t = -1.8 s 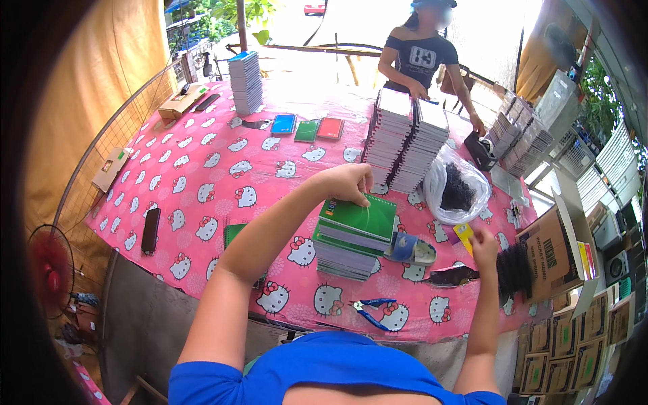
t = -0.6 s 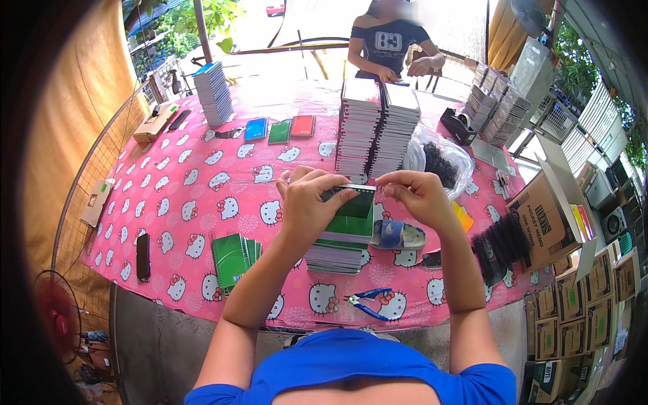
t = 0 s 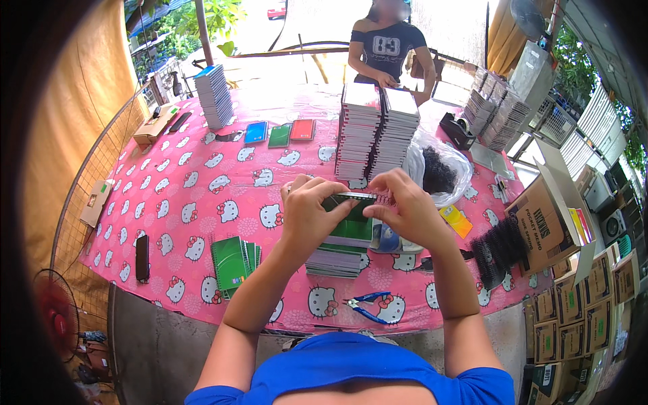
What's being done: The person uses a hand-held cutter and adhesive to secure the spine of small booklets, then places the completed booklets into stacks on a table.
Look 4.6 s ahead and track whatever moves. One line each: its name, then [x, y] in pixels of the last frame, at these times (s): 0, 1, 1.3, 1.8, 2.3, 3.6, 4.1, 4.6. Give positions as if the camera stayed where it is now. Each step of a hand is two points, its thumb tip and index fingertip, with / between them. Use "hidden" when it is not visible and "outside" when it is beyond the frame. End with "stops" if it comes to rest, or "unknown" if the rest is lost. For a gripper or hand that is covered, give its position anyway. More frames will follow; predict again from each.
green spiral notebook: [351, 207] [362, 210] [362, 208] [365, 208] [348, 201] [345, 206] [344, 204] [425, 250]
blue and gray slipper: [391, 239] [399, 232] [446, 170] [390, 174] [383, 152] [396, 239] stops
black spiral coil: [383, 199] [402, 207] [399, 209] [402, 210] [367, 187] [347, 193] [346, 199] hidden
left hand: [349, 202]/[343, 192] [359, 205]/[354, 191] [360, 208]/[350, 193] [360, 205]/[350, 182] [322, 195]/[313, 171] [337, 196]/[329, 184] [340, 202]/[332, 192] [428, 251]/[426, 224]
right hand: [372, 199]/[377, 187] [408, 249]/[412, 230] [416, 197]/[413, 170] [410, 189]/[401, 166] [386, 182]/[372, 158] [355, 217]/[367, 197] [354, 223]/[361, 201] [432, 284]/[450, 261]

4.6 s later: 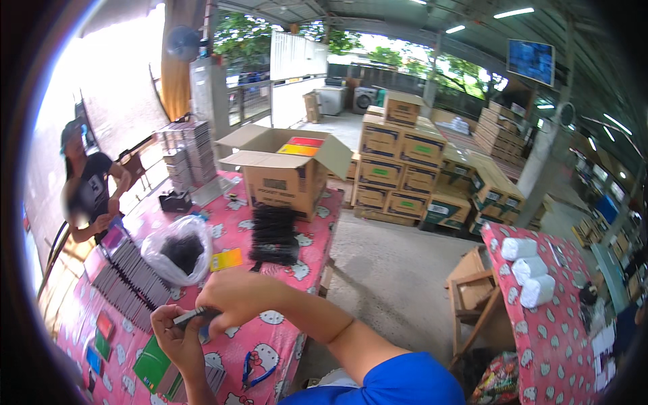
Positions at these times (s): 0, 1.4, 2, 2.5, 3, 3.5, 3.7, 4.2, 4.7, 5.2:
green spiral notebook: [194, 319] [247, 313] [243, 311] [220, 319] [167, 357] outside outside outside stops
green spiral notebook: [154, 361] [154, 361] [154, 361] [154, 361] [154, 361] [154, 361] [164, 353] [160, 353] [160, 350] [165, 343]
black spiral coil: hidden hidden [243, 308] [208, 347] [178, 383] outside outside stops
black spiral coil: hidden hidden hidden hidden hidden hidden hidden hidden [272, 257] [250, 256]
left hand: [199, 316]/[177, 306] [229, 310]/[217, 297] [237, 312]/[227, 298] [220, 320]/[208, 305] [182, 353]/[167, 340] outside outside [137, 345]/[121, 327] [153, 350]/[147, 339] [150, 331]/[146, 333]
right hand: [221, 330]/[214, 304] [244, 303]/[252, 292] [252, 327]/[256, 304] [233, 335]/[226, 309] [178, 349]/[169, 336] [143, 341]/[130, 328] [157, 329]/[154, 321] [159, 332]/[152, 319] [267, 267]/[271, 257] [250, 258]/[251, 254]

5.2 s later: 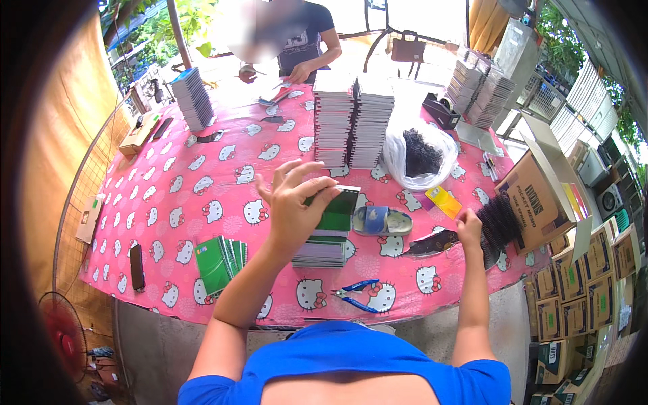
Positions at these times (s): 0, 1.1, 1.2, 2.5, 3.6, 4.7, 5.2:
green spiral notebook: [334, 207] [332, 207] [330, 206] [335, 209] [331, 206] [319, 199] [323, 193]
blue and gray slipper: [382, 221] [382, 221] [382, 221] [382, 221] [391, 173] [362, 146] [325, 159]
black spiral coil: [458, 218] [378, 194] [376, 193] [373, 193] [378, 198] [339, 183] [326, 179]
left hand: [335, 186]/[328, 182] [338, 196]/[329, 187] [338, 197]/[329, 187] [341, 198]/[333, 187] [329, 198]/[316, 186] [306, 190]/[292, 163] [288, 192]/[282, 172]
right hand: [457, 219]/[460, 217] [360, 196]/[357, 179] [359, 196]/[356, 178] [355, 194]/[356, 184] [395, 189]/[394, 167] [362, 166]/[355, 150] [354, 166]/[350, 148]

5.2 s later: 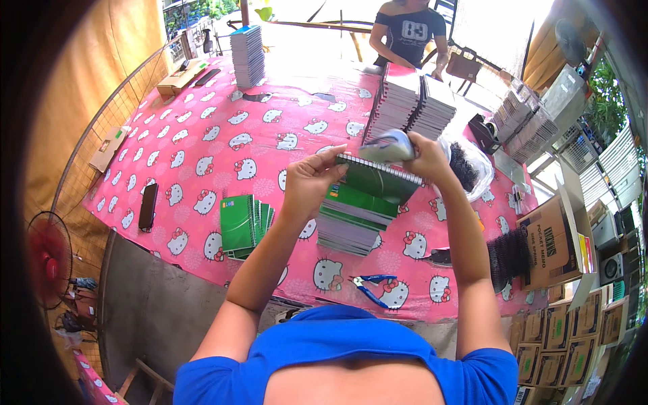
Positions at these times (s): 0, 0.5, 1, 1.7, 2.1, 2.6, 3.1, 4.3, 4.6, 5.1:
green spiral notebook: [379, 179] [368, 177] [364, 193] [236, 224] stops
green spiral notebook: [364, 200] [364, 200] [364, 200] [364, 200] [366, 192] [379, 191] [373, 201] [373, 204] stops
blue and gray slipper: [388, 148] [411, 223] stops
blue-handled cutter: [372, 287] [372, 287] [391, 242] [374, 289] stops
black spiral coil: [382, 167] [389, 182] [381, 201] [250, 224] [250, 224] [250, 224] [250, 224] [250, 224] [250, 224] hidden
left hand: [344, 168]/[343, 148] [372, 208]/[366, 202] [370, 222]/[366, 215] [217, 234]/[215, 242] [236, 206]/[219, 201] [359, 193]/[374, 174] [396, 187]/[394, 183] [406, 193]/[398, 186] stops
right hand: [407, 163]/[407, 145] [378, 278]/[388, 255] [386, 255]/[401, 232] [379, 269]/[390, 253] [390, 196]/[398, 182] [386, 201]/[405, 191] [457, 229]/[470, 224] [437, 189]/[435, 188] [426, 185]/[428, 187] [418, 198]/[419, 193]

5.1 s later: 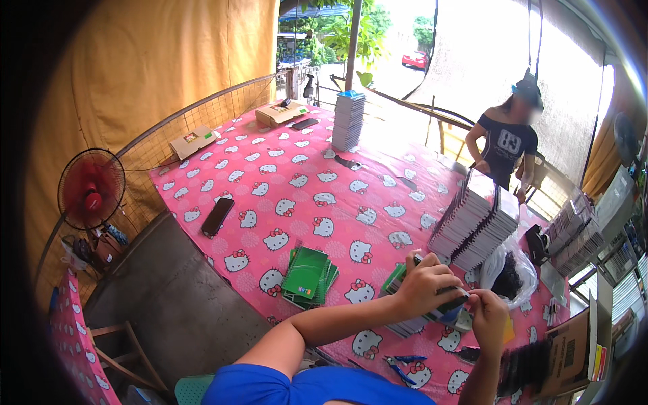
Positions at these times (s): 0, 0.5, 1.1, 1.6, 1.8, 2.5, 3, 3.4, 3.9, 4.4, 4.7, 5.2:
green spiral notebook: [448, 298] [448, 297] [443, 297] [458, 289] [455, 289] [453, 289] [442, 280] [445, 275] [448, 278] [428, 279] [433, 281] [426, 279]
blue and gray slipper: [457, 318] [457, 318] [457, 318] [457, 318] [451, 316] [506, 272] [488, 259] [469, 265] [452, 324] stops
blue-handled cutter: [404, 367] [404, 367] [404, 367] [404, 367] [404, 367] [404, 367] [404, 367] [404, 367] [404, 367] [417, 354] [444, 322] [415, 332]
black spiral coil: [478, 300] [475, 298] [469, 295] [484, 295] [481, 297] [482, 304] [461, 279] [451, 266] [459, 271] [439, 288] [447, 290] [440, 288]
left hand: [459, 294]/[457, 284] [452, 293]/[452, 283] [452, 290]/[451, 285] [459, 286]/[459, 276] [460, 287]/[460, 273] [456, 291]/[456, 268] [437, 268]/[435, 244] [423, 263]/[426, 249] [439, 256]/[434, 250] [427, 305]/[426, 289] [429, 304]/[435, 297] [418, 298]/[425, 293]
right hand: [471, 297]/[473, 294] [465, 296]/[473, 288] [466, 291]/[471, 290] [460, 315]/[473, 304] [447, 327]/[463, 309] [486, 284]/[490, 265] [477, 272]/[479, 247] [471, 281]/[481, 264] [415, 362]/[429, 343] [408, 360]/[419, 348] [435, 334]/[452, 315] [422, 332]/[412, 326]

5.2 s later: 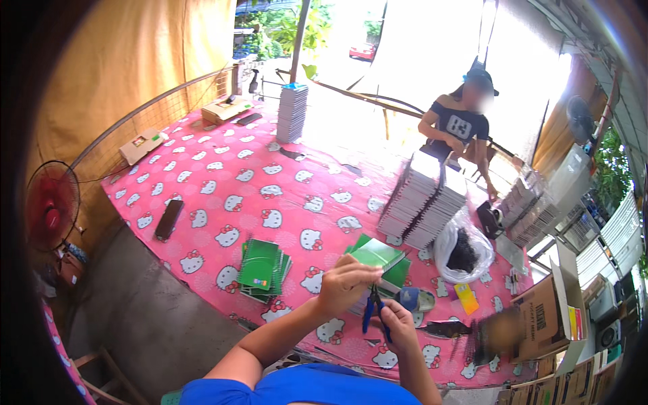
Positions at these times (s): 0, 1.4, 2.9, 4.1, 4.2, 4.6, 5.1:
green spiral notebook: [377, 257] [261, 265] [264, 312] [254, 322] [253, 322] [263, 310] [257, 309]
small stack of green notebooks: [265, 272] [263, 273] [266, 301] [266, 327] [263, 328] [269, 320] [264, 318]
blue-handled cutter: [375, 311] [373, 342] stops
black spiral coil: [391, 263] [279, 268] hidden hidden hidden hidden hidden
left hand: [371, 276]/[376, 270] [253, 257]/[251, 254] [258, 302]/[281, 278] [239, 320]/[306, 304] [241, 319]/[306, 301] [256, 311]/[310, 300] [255, 315]/[308, 302]
right hand: [381, 311]/[371, 306] [291, 295]/[290, 296] [259, 309]/[284, 305] [244, 319]/[285, 352] [247, 316]/[284, 353] [250, 308]/[286, 345] [238, 311]/[281, 346]

